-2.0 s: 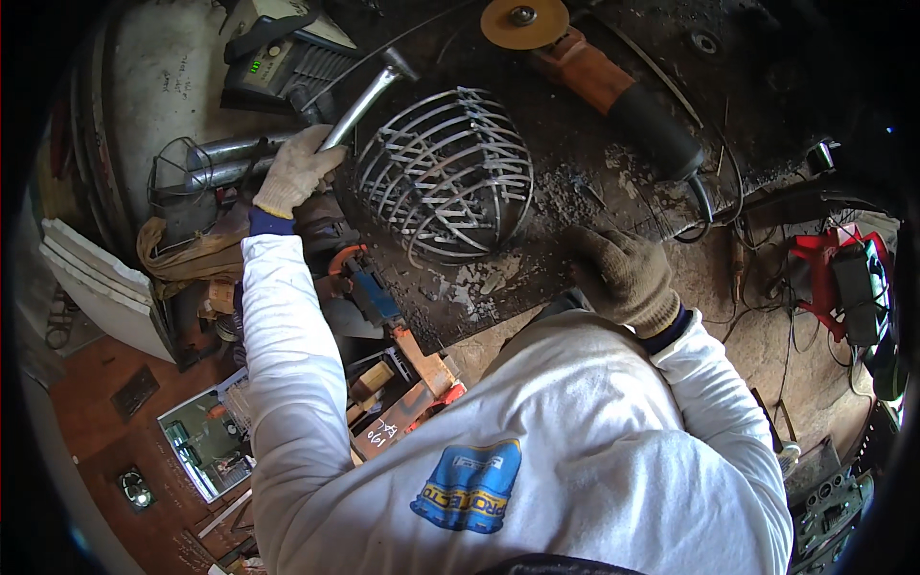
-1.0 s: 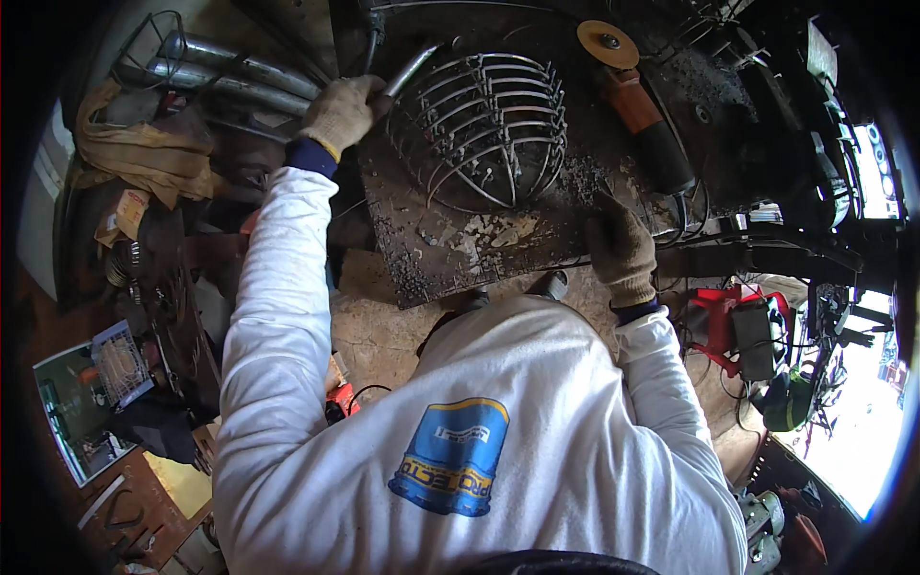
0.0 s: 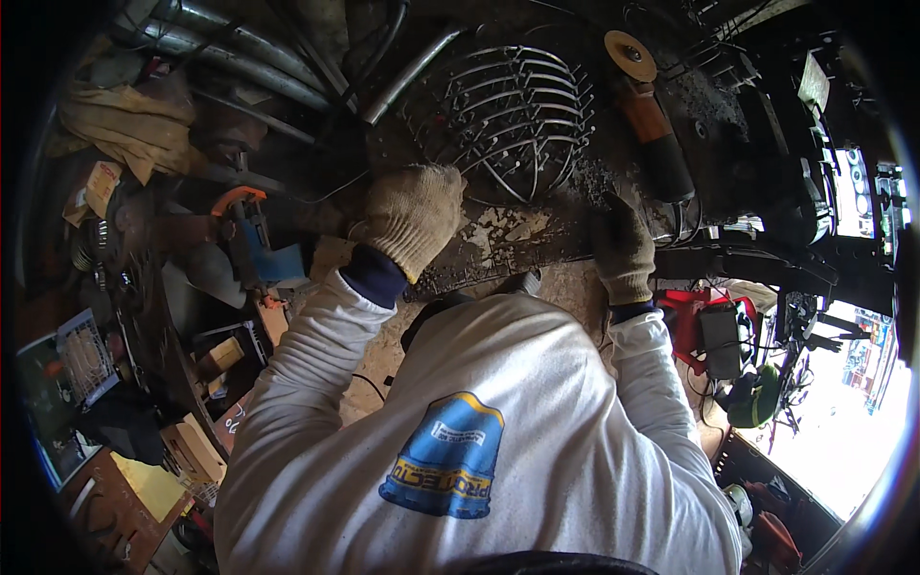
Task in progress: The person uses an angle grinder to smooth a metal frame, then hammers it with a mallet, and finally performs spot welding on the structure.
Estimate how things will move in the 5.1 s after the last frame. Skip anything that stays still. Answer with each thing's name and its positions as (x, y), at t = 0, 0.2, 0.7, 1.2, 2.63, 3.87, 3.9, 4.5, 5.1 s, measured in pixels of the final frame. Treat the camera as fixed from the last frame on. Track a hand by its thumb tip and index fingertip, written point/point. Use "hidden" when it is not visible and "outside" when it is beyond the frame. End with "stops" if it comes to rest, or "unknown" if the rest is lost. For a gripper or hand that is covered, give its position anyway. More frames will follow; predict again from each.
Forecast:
orange and black angle grinder: (650, 121) (650, 121) (653, 123) (649, 123) (596, 262) (523, 273) (522, 273) (514, 274) (509, 269)
left hand: (441, 201)/(431, 193) (441, 187)/(426, 188) (429, 206)/(428, 192) (619, 282)/(606, 246) (597, 375)/(615, 328) (583, 340)/(609, 317) (582, 340)/(607, 316) (561, 348)/(591, 315) (555, 348)/(588, 311)
right hand: (597, 218)/(608, 195) (598, 216)/(609, 196) (675, 143)/(696, 130) (644, 160)/(641, 148) (576, 302)/(587, 251) (507, 315)/(521, 260) (507, 315)/(521, 259) (501, 322)/(521, 256) (498, 317)/(519, 254)

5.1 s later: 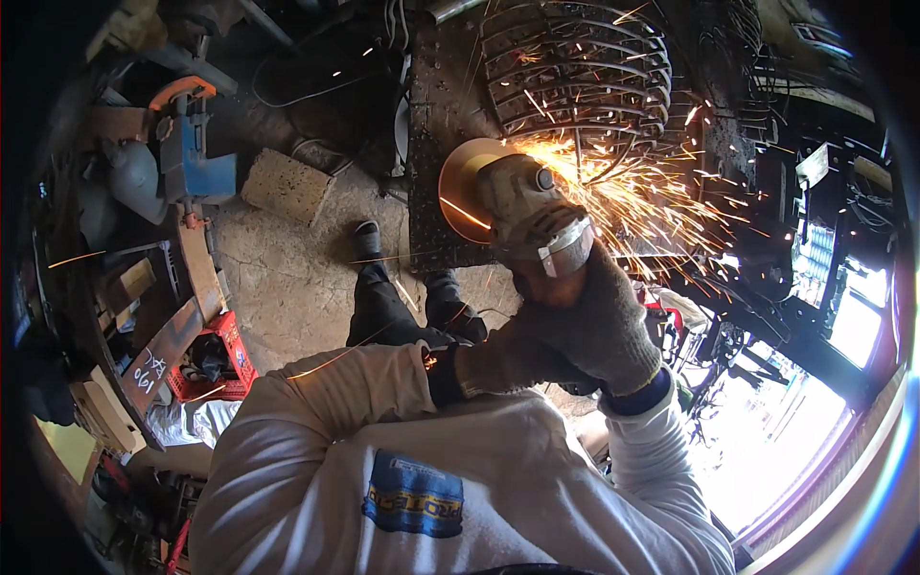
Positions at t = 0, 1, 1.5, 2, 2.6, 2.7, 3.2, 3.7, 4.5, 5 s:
orange and black angle grinder: (549, 256) (551, 255) (550, 252) (553, 255) (555, 245) (549, 257) (623, 271) (732, 261) (676, 114) (695, 139)
left hand: (576, 353)/(606, 317) (579, 345)/(607, 318) (578, 338)/(603, 316) (579, 334)/(604, 316) (580, 325)/(608, 310) (576, 332)/(603, 314) (586, 384)/(593, 326) (670, 333)/(668, 295) (536, 318)/(521, 276) (489, 301)/(478, 273)
right hand: (523, 308)/(554, 238) (524, 309)/(548, 241) (526, 303)/(533, 241) (525, 304)/(546, 235) (527, 291)/(555, 236) (518, 304)/(552, 240) (569, 319)/(627, 247) (722, 261)/(700, 217) (663, 126)/(653, 122) (675, 171)/(689, 152)

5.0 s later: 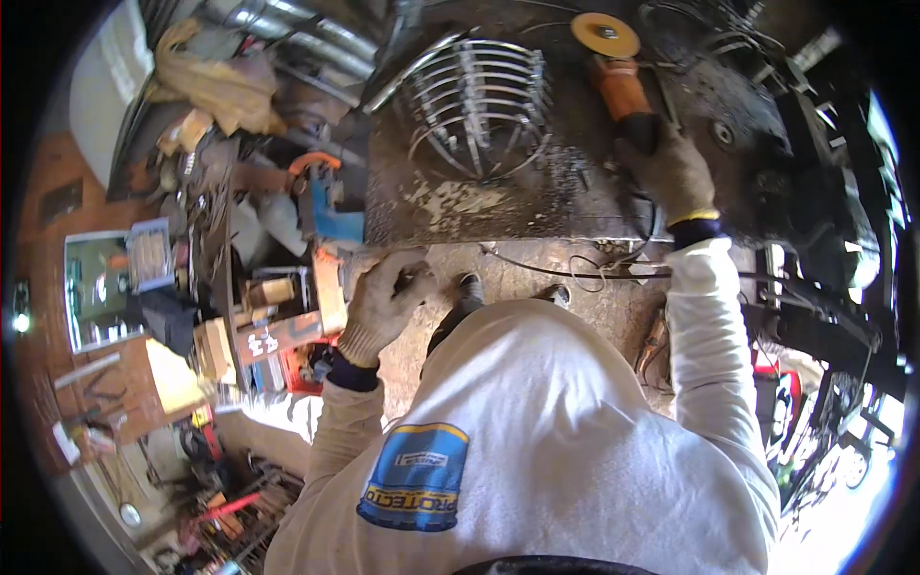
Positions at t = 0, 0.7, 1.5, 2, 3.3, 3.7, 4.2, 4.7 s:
bent flat metal bar: (666, 98) (666, 98) (666, 98) (666, 98) (672, 107) (693, 100) (730, 183) (395, 123)
left hand: (426, 280)/(421, 260) (378, 166)/(377, 149) (428, 162)/(414, 164) (420, 165)/(404, 169) (410, 208)/(411, 195) (412, 212)/(414, 197) (430, 221)/(424, 180) (391, 229)/(402, 185)
right hand: (624, 145)/(656, 124) (600, 268)/(634, 236) (516, 261)/(549, 229) (671, 191)/(693, 175) (688, 140)/(700, 132) (708, 121)/(728, 135) (765, 250)/(759, 242) (454, 192)/(520, 94)

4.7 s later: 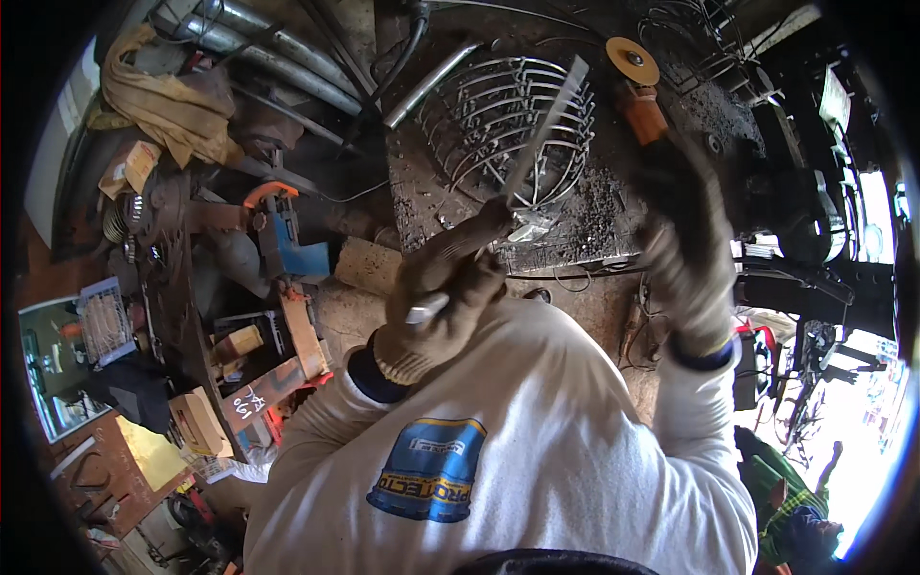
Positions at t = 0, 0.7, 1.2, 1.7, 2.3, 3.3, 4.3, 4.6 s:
bent flat metal bar: (529, 155) (492, 243) (599, 197) (552, 174) (538, 180) (543, 195) stops
left hand: (503, 275)/(511, 224) (527, 366)/(552, 285) (461, 208)/(455, 189) (480, 204)/(471, 180) (479, 205)/(470, 185) (475, 223)/(469, 196) (455, 214)/(456, 201) (457, 214)/(458, 202)
right hand: (626, 244)/(647, 142) (600, 299)/(591, 268) (688, 253)/(682, 246) (638, 213)/(640, 209) (606, 246)/(604, 240) (585, 274)/(592, 256) (571, 284)/(575, 281) (575, 280)/(580, 270)

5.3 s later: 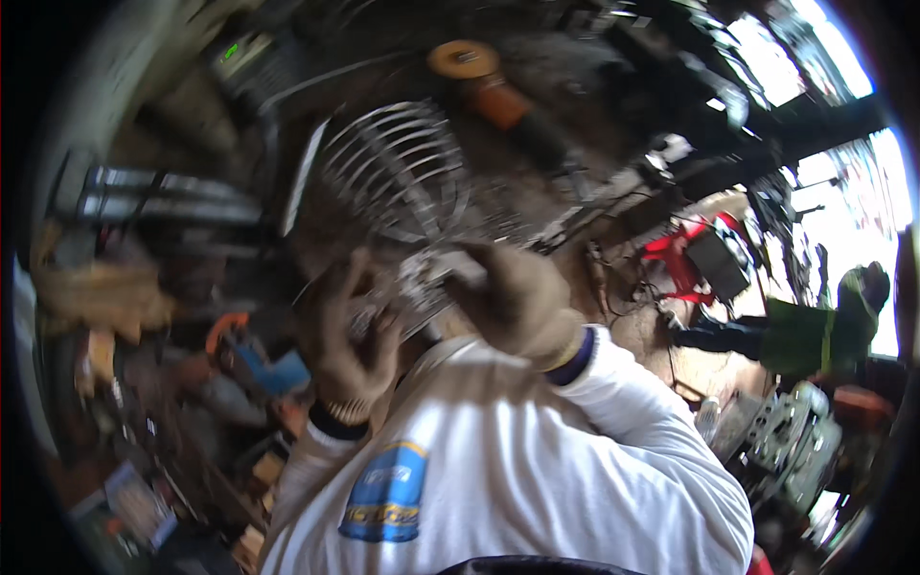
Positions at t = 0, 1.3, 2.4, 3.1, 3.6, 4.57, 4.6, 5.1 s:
bent flat metal bar: (402, 285) (379, 251) (383, 258) (434, 252) (431, 235) (426, 208) (413, 221) (425, 212)
welding electrode holder with rod: hidden (706, 124) (758, 166) (568, 122) (407, 113) (308, 255) (287, 276) (262, 426)
left hand: (386, 314)/(352, 262) (381, 296)/(357, 260) (387, 306)/(358, 277) (492, 278)/(468, 237) (453, 253)/(452, 213) (386, 315)/(375, 262) (362, 334)/(356, 282) (312, 428)/(309, 406)
right hand: (442, 290)/(447, 245) (670, 113)/(675, 130) (739, 151)/(736, 159) (575, 260)/(553, 135) (486, 278)/(484, 163) (445, 227)/(445, 203) (444, 222)/(447, 202) (470, 211)/(465, 205)

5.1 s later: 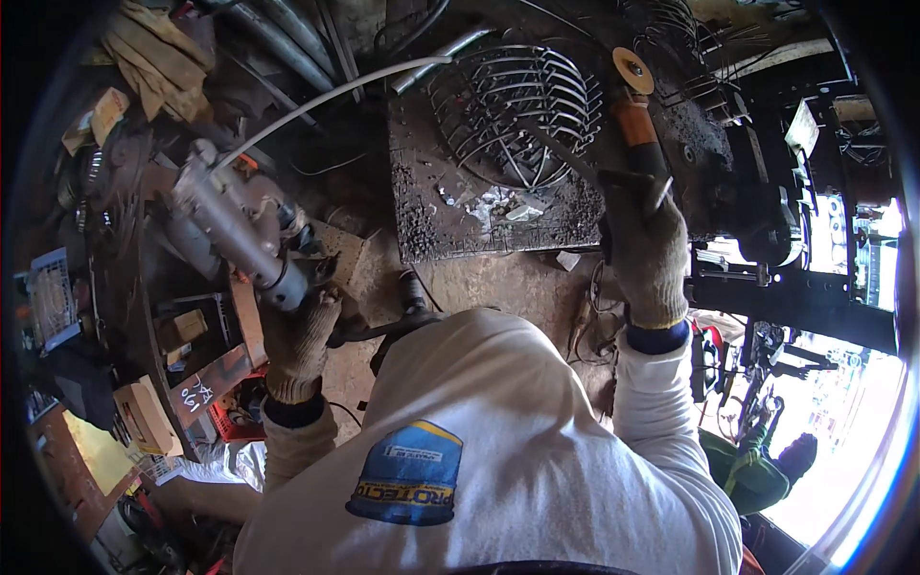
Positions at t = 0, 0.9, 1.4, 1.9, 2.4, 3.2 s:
bent flat metal bar: (572, 161) (572, 175) (574, 178) stops
welding electrode holder with rod: (252, 252) (303, 216) (312, 208) (317, 211) (322, 211) (335, 203)
left hand: (309, 285)/(313, 262) (337, 271)/(331, 246) (336, 264)/(328, 245) (341, 263)/(332, 252) (345, 260)/(334, 251) (354, 254)/(343, 249)
right hand: (613, 187)/(604, 180) (616, 221)/(608, 208) (621, 227)/(616, 210) (621, 235)/(615, 216) stops

